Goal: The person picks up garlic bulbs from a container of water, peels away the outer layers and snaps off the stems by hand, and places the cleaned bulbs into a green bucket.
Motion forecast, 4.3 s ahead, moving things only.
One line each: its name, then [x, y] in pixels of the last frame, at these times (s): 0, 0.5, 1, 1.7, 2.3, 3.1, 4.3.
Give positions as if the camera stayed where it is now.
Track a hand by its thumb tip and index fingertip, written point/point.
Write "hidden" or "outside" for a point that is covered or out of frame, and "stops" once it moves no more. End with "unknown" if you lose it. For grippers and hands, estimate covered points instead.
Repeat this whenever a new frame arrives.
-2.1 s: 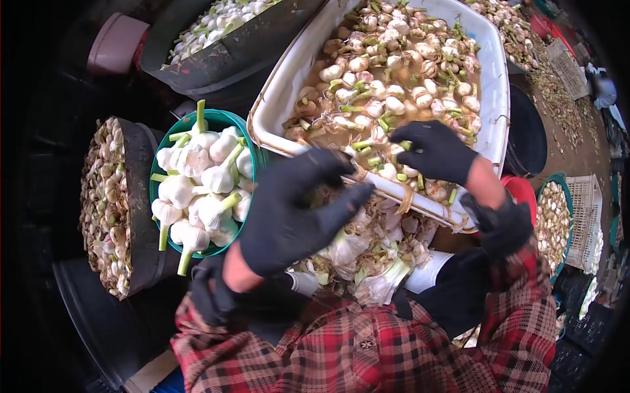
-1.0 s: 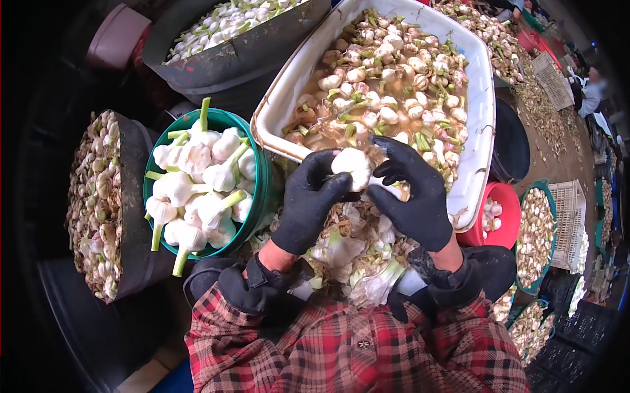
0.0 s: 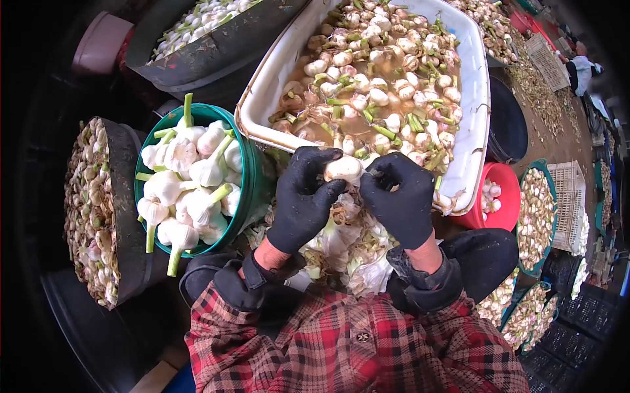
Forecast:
garlic bulb with long green stem: [344, 170] [348, 176] [349, 182] [352, 201] [355, 197] [363, 208] [351, 183]
left hand: [342, 186]/[338, 155] [342, 181]/[348, 152] [357, 193]/[355, 161] [358, 217]/[361, 184] [369, 208]/[359, 181] [367, 227]/[371, 181] [314, 167]/[353, 156]
right hand: [369, 176]/[374, 172] [394, 173]/[396, 154] [370, 193]/[373, 180] [375, 195]/[377, 189] [375, 194]/[377, 187] [380, 193]/[377, 192] [371, 211]/[378, 203]

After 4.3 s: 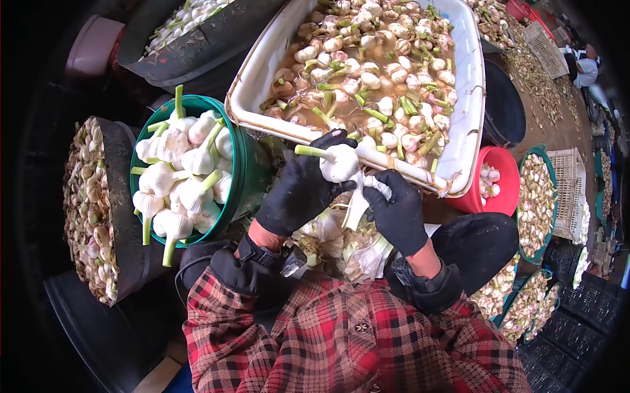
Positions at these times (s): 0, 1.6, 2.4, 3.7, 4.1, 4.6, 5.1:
garlic bulb with long green stem: [339, 163] [328, 186] hidden hidden hidden hidden [345, 214]
round garlic bulb with green stem: hidden [340, 149] [327, 161] [344, 196] [353, 210] [357, 198] [367, 187]
left hand: [300, 147]/[342, 136] [335, 163]/[316, 134] [300, 183]/[305, 159] [353, 215]/[351, 190] [374, 245]/[372, 205] [359, 216]/[356, 191] [365, 218]/[377, 190]
right hand: [363, 193]/[370, 184] [364, 163]/[372, 148] [369, 196]/[384, 189] [365, 211]/[367, 208] [365, 204]/[365, 201] [375, 202]/[373, 197] [379, 196]/[375, 194]

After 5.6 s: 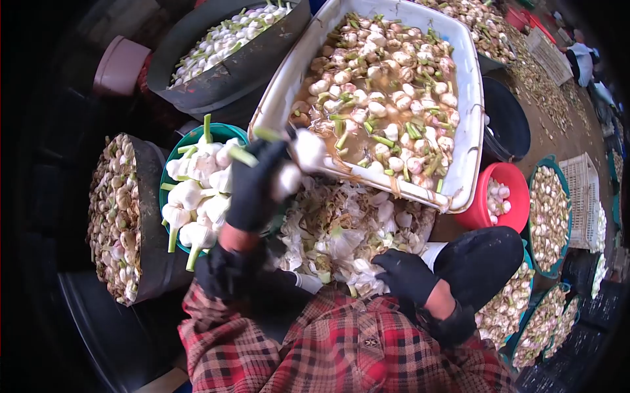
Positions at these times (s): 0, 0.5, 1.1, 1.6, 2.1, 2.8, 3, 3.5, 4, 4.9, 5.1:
large brown-skinned garlic bulb: hidden hidden hidden hidden [337, 128] [314, 149] [316, 156] [324, 166] [328, 170] [346, 196] [347, 195]
left hand: [292, 155]/[292, 137] [220, 23]/[207, 19] [357, 200]/[351, 193] [362, 212]/[359, 204] [358, 203]/[356, 196] [319, 162]/[305, 137] [328, 173]/[302, 142] [327, 181]/[313, 154] [323, 177]/[327, 146] [354, 209]/[350, 173] [352, 209]/[351, 168]
right hand: [378, 278]/[375, 263] [392, 173]/[386, 154] [363, 136]/[348, 132] [308, 129]/[296, 123] [343, 131]/[340, 117] [367, 154]/[354, 130] [339, 157]/[339, 143] [348, 164]/[347, 163] [384, 157]/[376, 147] [363, 184]/[363, 181] [363, 186]/[365, 180]

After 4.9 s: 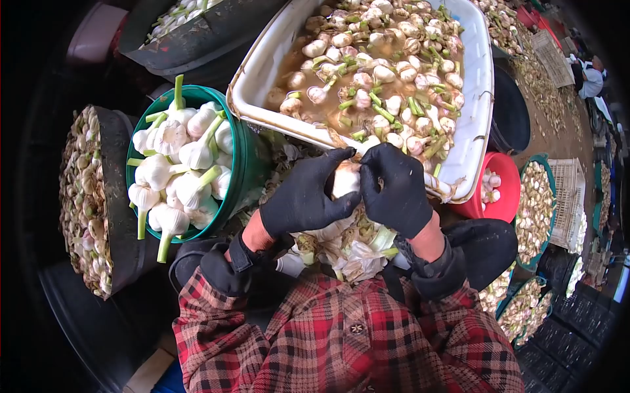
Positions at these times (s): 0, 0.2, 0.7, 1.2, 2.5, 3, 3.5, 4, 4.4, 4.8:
large brown-skinned garlic bulb: [346, 180] [347, 178] [343, 171] [346, 164] [337, 142] [328, 149] [337, 155] [344, 157] [351, 169] [355, 175]
left hand: [356, 197]/[352, 152] [353, 197]/[355, 146] [351, 183]/[350, 148] [335, 179]/[336, 126] [335, 171]/[328, 128] [338, 167]/[316, 129] [342, 174]/[338, 144] [342, 177]/[341, 146] [344, 185]/[356, 164] [344, 190]/[362, 161]
right hand: [368, 167]/[369, 163] [367, 169]/[370, 162] [364, 161]/[367, 160] [372, 149]/[374, 149] [372, 178]/[365, 172] [359, 160]/[364, 152] [367, 163]/[369, 162] [395, 151]/[397, 150] [372, 153]/[375, 155] [376, 156]/[379, 159]

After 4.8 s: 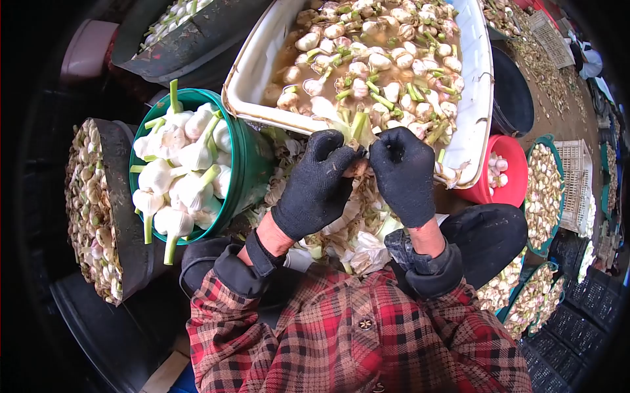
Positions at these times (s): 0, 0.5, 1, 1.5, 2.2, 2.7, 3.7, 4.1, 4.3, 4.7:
large brown-skinned garlic bulb: [354, 164] [332, 144] [344, 156] [340, 146] [351, 158] [352, 150] [334, 144] [345, 149] [351, 153] [339, 149]
left hand: [344, 180]/[360, 149] [338, 158]/[323, 129] [349, 175]/[340, 139] [341, 158]/[326, 122] [341, 177]/[356, 143] [345, 168]/[348, 135] [337, 152]/[333, 131] [354, 164]/[347, 122] [360, 181]/[351, 123] [353, 167]/[340, 134]
right hand: [374, 144]/[378, 146] [381, 178]/[383, 174] [383, 167]/[384, 148] [372, 192]/[367, 165] [374, 169]/[370, 159] [368, 183]/[370, 179] [364, 180]/[359, 160] [377, 163]/[374, 149] [382, 163]/[381, 148] [362, 180]/[362, 159]

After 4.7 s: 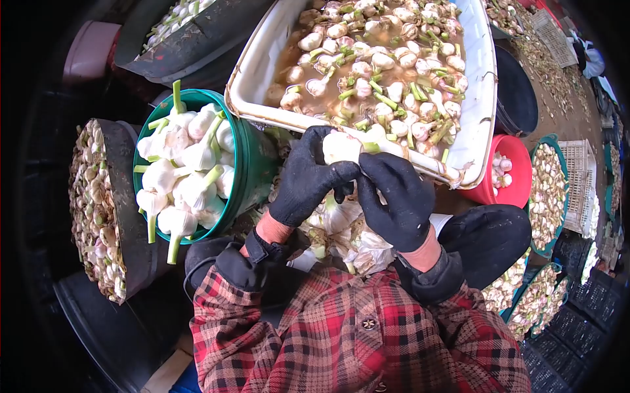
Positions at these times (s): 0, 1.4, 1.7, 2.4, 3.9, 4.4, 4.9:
large brown-skinned garlic bulb: [342, 149] [359, 160] [359, 164] [352, 162] [358, 177] [321, 147] [505, 140]
left hand: [356, 167]/[343, 135] [372, 194]/[360, 130] [376, 193]/[363, 137] [356, 179]/[346, 140] [360, 188]/[372, 149] [335, 174]/[326, 122] [375, 207]/[379, 174]
right hand: [365, 180]/[365, 160] [385, 165]/[383, 153] [383, 171]/[386, 163] [374, 170]/[379, 165] [394, 149]/[391, 150] [407, 212]/[412, 175] [519, 163]/[521, 149]

